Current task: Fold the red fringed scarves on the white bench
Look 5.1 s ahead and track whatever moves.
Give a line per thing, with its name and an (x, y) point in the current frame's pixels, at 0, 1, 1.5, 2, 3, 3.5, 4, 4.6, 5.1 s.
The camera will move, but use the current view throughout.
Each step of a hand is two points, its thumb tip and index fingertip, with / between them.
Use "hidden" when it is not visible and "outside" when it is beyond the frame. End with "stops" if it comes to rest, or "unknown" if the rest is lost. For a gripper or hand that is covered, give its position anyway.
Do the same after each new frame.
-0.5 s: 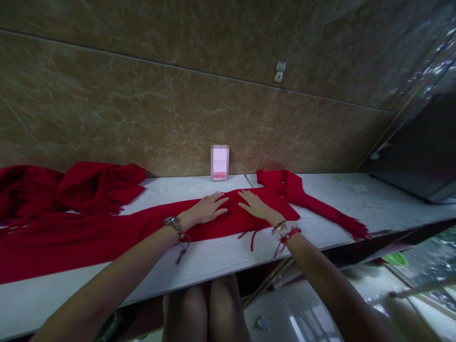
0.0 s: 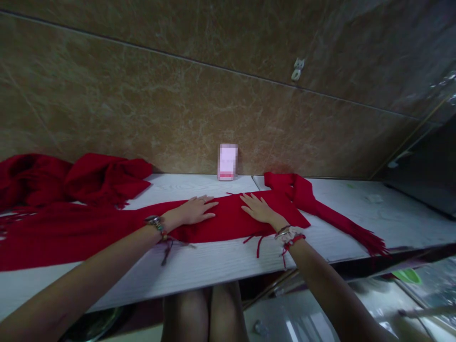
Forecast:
long flat red fringed scarf: (153, 224) (192, 220) stops
right hand: (242, 207)/(239, 197) (207, 197)/(208, 199) (206, 198)/(201, 198) (206, 197)/(202, 196) (182, 238)/(173, 232) (186, 235)/(176, 236) (184, 239)/(183, 242) (192, 238)/(185, 240) (196, 226)/(187, 230)

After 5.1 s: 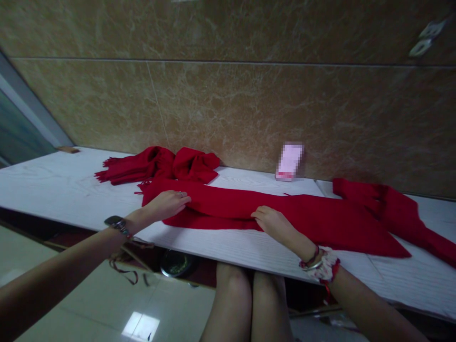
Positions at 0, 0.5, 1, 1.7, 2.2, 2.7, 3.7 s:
left hand: (184, 203)/(187, 203) (178, 214)/(183, 216) (204, 227)/(212, 217) (218, 210)/(223, 211) (152, 177)/(160, 177) (140, 204)/(149, 206) (145, 204)/(149, 203)
right hand: (258, 217)/(249, 218) (262, 223)/(259, 226) (263, 231)/(252, 229) (253, 221)/(241, 213) (260, 201)/(259, 200) (248, 219)/(242, 217) (248, 216)/(243, 216)

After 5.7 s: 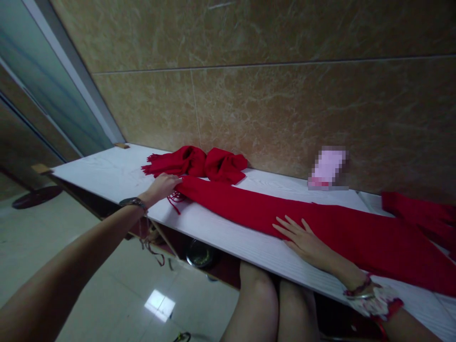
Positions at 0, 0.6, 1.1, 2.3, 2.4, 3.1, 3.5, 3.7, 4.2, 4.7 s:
long flat red fringed scarf: (279, 218) (278, 218) (278, 218) (276, 220) (277, 219) (272, 218) (274, 220) (270, 218) (273, 218) (275, 218)
left hand: (173, 185)/(183, 184) (160, 194)/(167, 193) (187, 190)/(189, 185) (186, 187)/(190, 180) (178, 190)/(182, 185) (203, 208)/(209, 196) (228, 224)/(236, 211) (224, 222)/(232, 210) (226, 215)/(246, 221) (234, 213)/(245, 214)
right hand: (283, 240)/(271, 226) (281, 242)/(273, 225) (273, 228)/(270, 213) (274, 228)/(271, 215) (274, 227)/(271, 214) (267, 227)/(261, 213) (294, 233)/(290, 215) (296, 238)/(292, 216) (330, 254)/(309, 242) (333, 244)/(321, 241)

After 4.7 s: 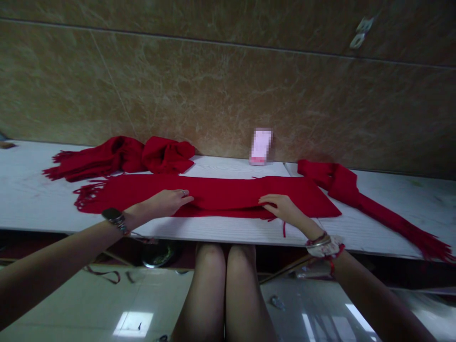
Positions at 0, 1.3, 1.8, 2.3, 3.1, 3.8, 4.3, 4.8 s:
left hand: (180, 201)/(193, 200) (200, 213)/(204, 204) (196, 216)/(201, 218) (213, 204)/(217, 191) (202, 194)/(209, 184) (139, 206)/(148, 193) (109, 213)/(124, 205) (98, 203)/(114, 205)
right hand: (263, 205)/(256, 205) (241, 204)/(231, 202) (243, 216)/(233, 212) (244, 217)/(242, 195) (254, 186)/(255, 175) (198, 198)/(196, 189) (173, 213)/(164, 215) (175, 205)/(162, 204)

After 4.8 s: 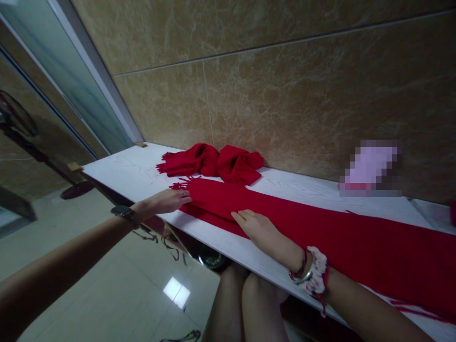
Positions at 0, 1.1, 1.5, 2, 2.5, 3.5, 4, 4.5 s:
left hand: (183, 200)/(191, 204) (172, 207)/(176, 211) (170, 215)/(173, 219) (168, 214)/(172, 218) (208, 201)/(209, 191) (194, 184)/(193, 181) (195, 185)/(197, 185) unknown

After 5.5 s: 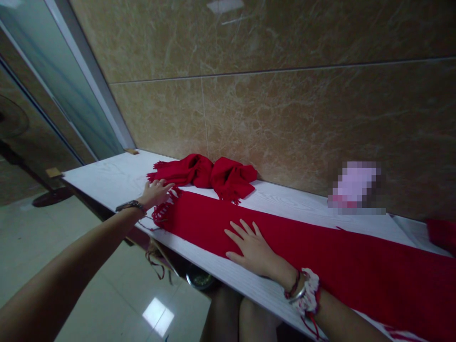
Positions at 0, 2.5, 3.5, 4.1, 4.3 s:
left hand: (169, 194)/(175, 187) (183, 196)/(178, 195) (190, 196)/(192, 188) (203, 211)/(207, 200) (214, 215)/(218, 203)

